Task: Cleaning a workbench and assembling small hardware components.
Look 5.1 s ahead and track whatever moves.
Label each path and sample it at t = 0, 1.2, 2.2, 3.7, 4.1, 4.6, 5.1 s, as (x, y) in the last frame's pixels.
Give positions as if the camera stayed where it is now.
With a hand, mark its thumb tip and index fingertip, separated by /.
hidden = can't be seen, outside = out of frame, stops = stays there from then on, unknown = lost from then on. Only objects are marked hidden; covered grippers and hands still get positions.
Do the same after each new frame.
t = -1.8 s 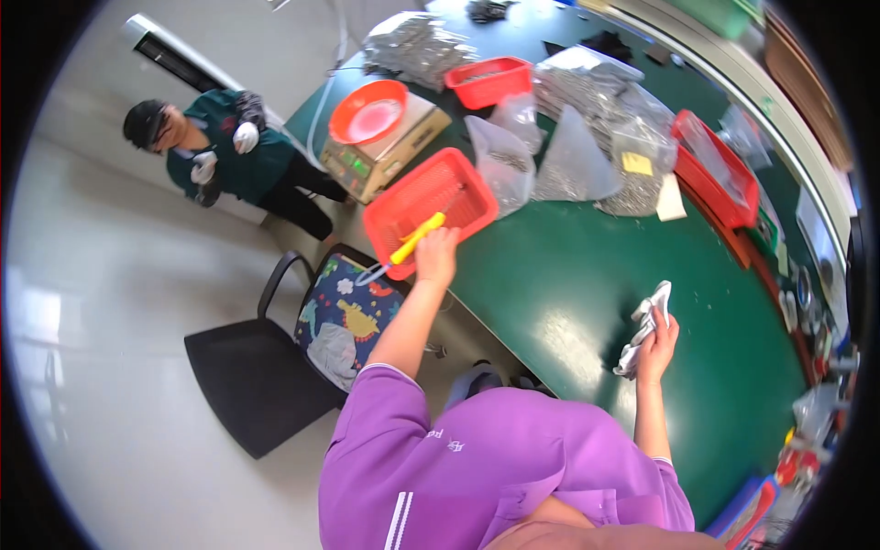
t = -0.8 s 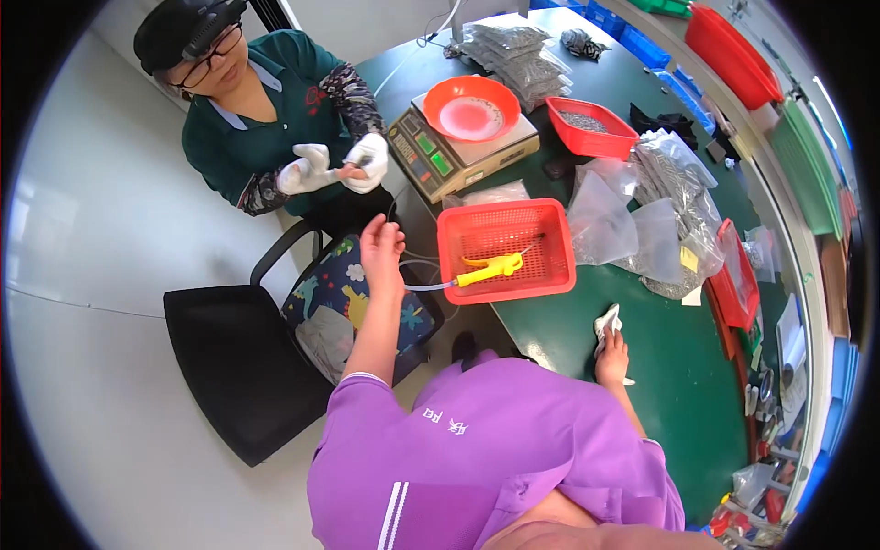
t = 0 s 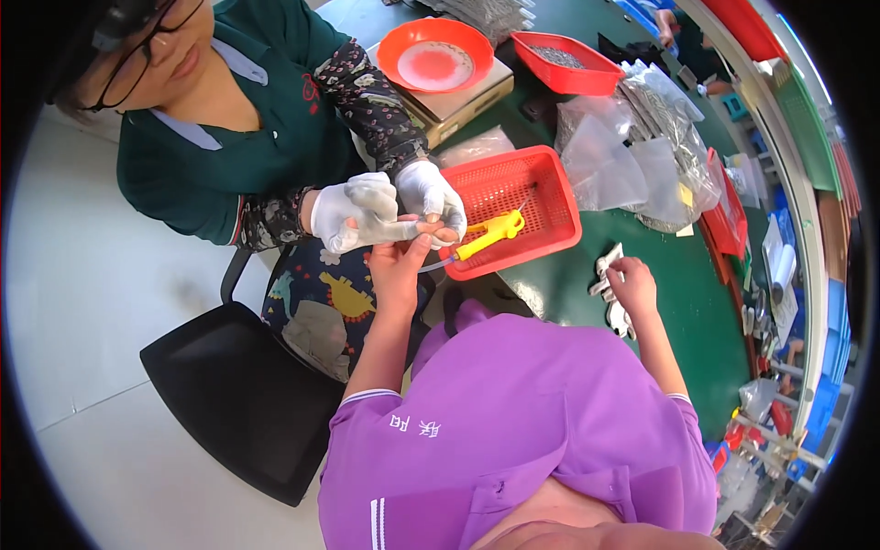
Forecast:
left hand: (423, 235)/(418, 216) (440, 257)/(437, 243) (450, 258)/(444, 240) (451, 261)/(448, 246) (453, 260)/(450, 247) (449, 263)/(447, 248) (446, 263)/(442, 246)
right hand: (611, 272)/(615, 270) (483, 263)/(485, 253) (483, 265)/(485, 255) (475, 267)/(476, 256) stops

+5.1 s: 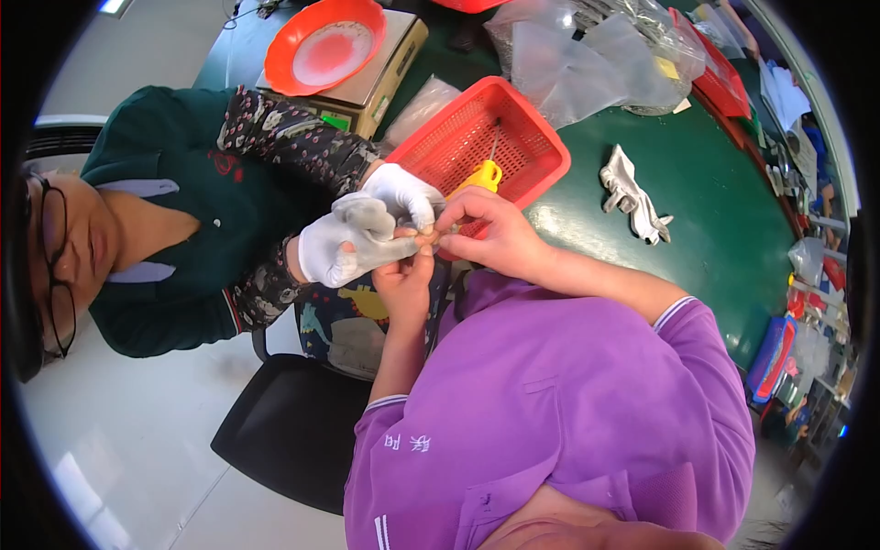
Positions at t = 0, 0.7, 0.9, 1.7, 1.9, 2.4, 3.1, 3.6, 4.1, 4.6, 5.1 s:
black office chair with dinosaur cushion: (316, 381) (355, 343) (369, 343) (423, 366) (435, 371) (479, 373) (570, 453) stops
left hand: (422, 246)/(409, 230) (444, 333)/(419, 322) (438, 344)/(415, 334) (497, 382)/(486, 376) (509, 389)/(496, 383) (551, 399)/(535, 389) (645, 358)/(629, 338) (689, 361)/(676, 344) (689, 358)/(672, 348) (680, 353)/(669, 341) (685, 351)/(675, 341)
right hand: (449, 245)/(446, 231) (608, 279)/(605, 268) (645, 290)/(643, 281) (675, 321)/(673, 313) (693, 314)/(691, 307) (692, 324)/(700, 293) (704, 333)/(702, 314) (712, 352)/(714, 340) stops

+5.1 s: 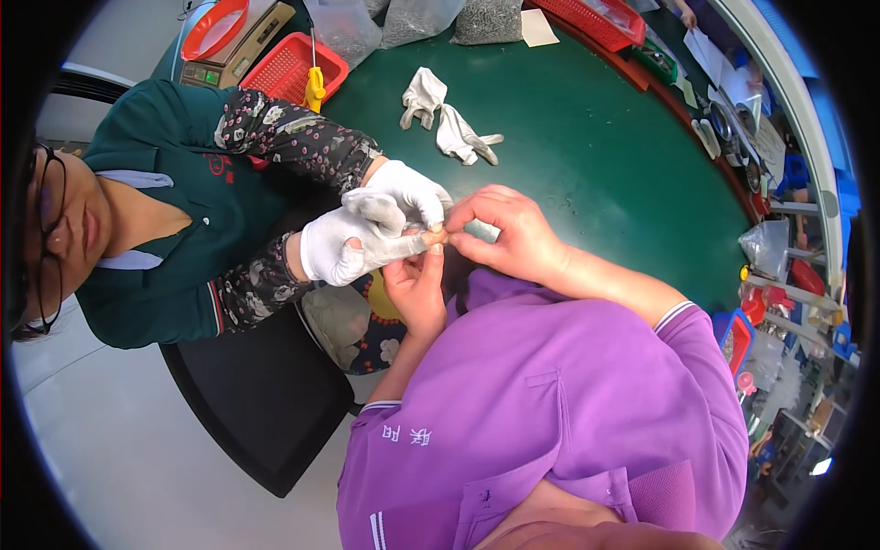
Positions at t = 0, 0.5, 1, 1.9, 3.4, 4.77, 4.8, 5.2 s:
black office chair with dinosaur cushion: (305, 351) (305, 351) (305, 351) (305, 351) (305, 351) (306, 325) (306, 326) (279, 297)
left hand: (436, 246)/(412, 226) (443, 244)/(426, 229) (450, 247)/(432, 233) (460, 248)/(437, 230) (416, 229)/(397, 208) (419, 348)/(404, 343) (416, 336)/(401, 331) (338, 233)/(314, 199)
right hand: (464, 241)/(459, 228) (464, 241)/(466, 231) (470, 242)/(470, 233) (473, 239)/(469, 231) (615, 245)/(615, 247) (551, 261)/(544, 248) (545, 260)/(537, 246) (538, 257)/(534, 237)

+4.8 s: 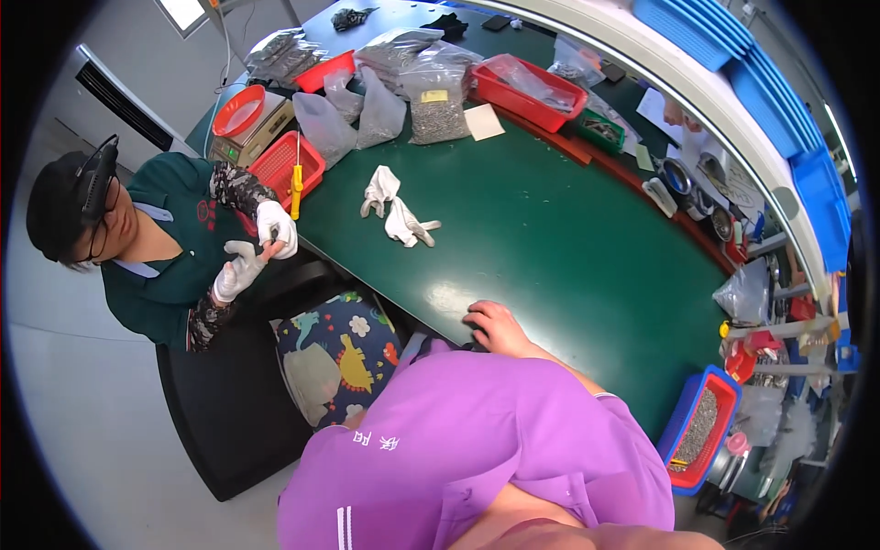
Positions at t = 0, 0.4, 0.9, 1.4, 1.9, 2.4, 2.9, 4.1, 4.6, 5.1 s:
black office chair with dinosaur cushion: (285, 381) (266, 351) (245, 365) (239, 363) (262, 361) (292, 356) (292, 356) (292, 356) (292, 356) hidden
grey workbench drawer: hidden hidden hidden hidden hidden (294, 192) hidden (315, 208) (287, 217) (287, 217)
left hand: (373, 401)/(358, 391) (318, 301)/(302, 269) (310, 312)/(295, 279) (294, 294)/(284, 271) (295, 288)/(288, 274) (318, 221)/(319, 218) (338, 150)/(336, 135) (307, 232)/(310, 222) (308, 206)/(313, 201) (338, 209)/(342, 205)
right hand: (481, 332)/(472, 317) (479, 330)/(475, 311) (481, 325)/(476, 310) (478, 326)/(475, 311) (410, 308)/(400, 295) (374, 266)/(359, 235) (377, 274)/(364, 242) (335, 237)/(333, 207) (354, 251)/(349, 225) (351, 250)/(359, 227)

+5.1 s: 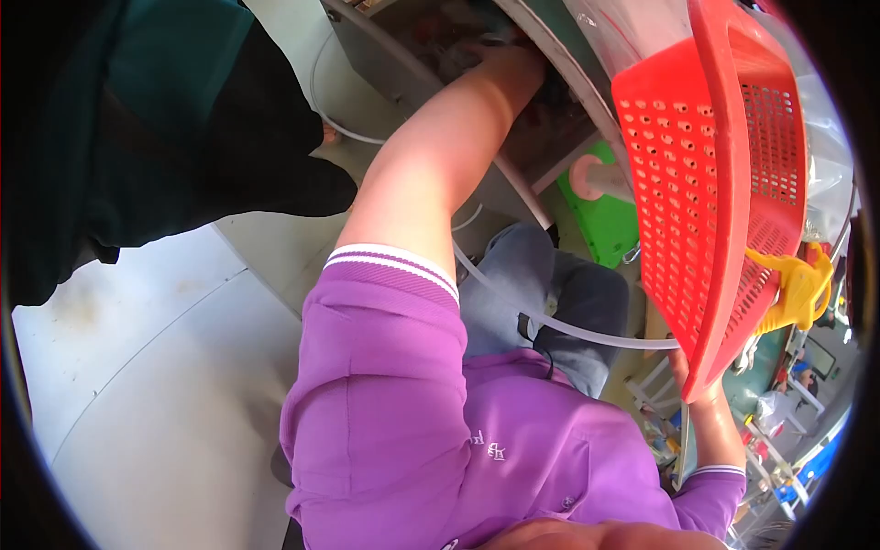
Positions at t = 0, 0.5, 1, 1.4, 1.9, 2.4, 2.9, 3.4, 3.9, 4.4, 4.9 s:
small wooden needle case: hidden hidden hidden (395, 170) (695, 442) (733, 382) (755, 349) (751, 335) stops
small wooden cap: hidden hidden hidden hidden (649, 389) (702, 317) (726, 270) (721, 256) (726, 261) (729, 269) (727, 261)
left hand: (506, 107)/(514, 102) (592, 62)/(593, 58) (571, 42)/(564, 40) (389, 194)/(375, 196) (681, 457)/(687, 439) (730, 384)/(741, 367) (753, 350)/(760, 333) (756, 336)/(757, 319) (769, 344)/(775, 317) (765, 350)/(770, 331) (764, 340)/(764, 324)
right hand: (667, 337)/(693, 292) (644, 349)/(668, 305) (659, 345)/(692, 297) (683, 345)/(702, 324) (691, 454)/(704, 429) (729, 392)/(737, 377) (748, 366)/(758, 344) (741, 345)/(754, 328) stops

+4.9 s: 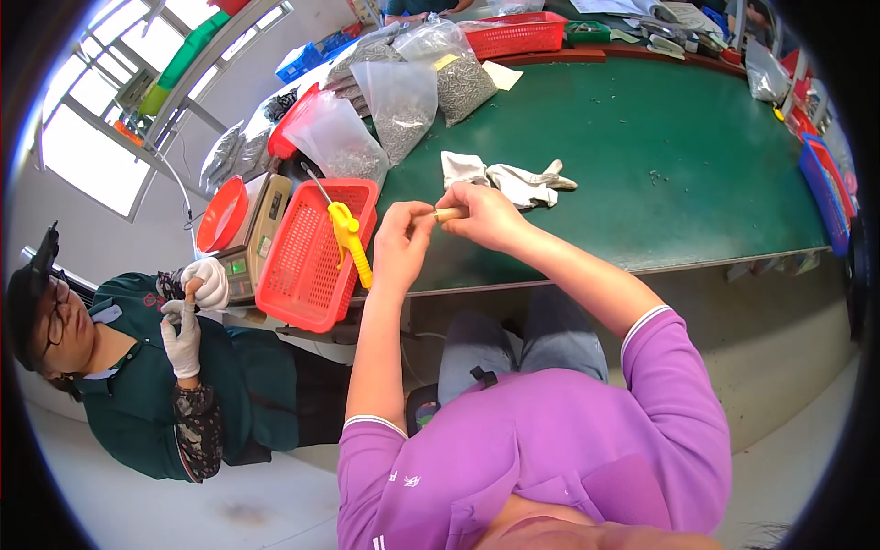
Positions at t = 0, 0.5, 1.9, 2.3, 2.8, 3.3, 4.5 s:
small wooden needle case: (450, 213) (459, 196) (442, 190) (437, 193) (443, 208) (434, 212) (433, 217)
small wooden cap: (428, 217) (421, 227) (408, 179) (404, 162) stops
left hand: (428, 213)/(423, 211) (431, 225)/(427, 214) (432, 197)/(437, 181) (433, 203)/(431, 186) (447, 216)/(444, 196) (446, 211)/(439, 203) (438, 221)/(434, 208)
right hand: (450, 226)/(449, 208) (453, 210)/(450, 194) (460, 193)/(450, 187) (462, 193)/(454, 189) (466, 192)/(464, 196) (452, 188)/(457, 196) (471, 173)/(466, 180)

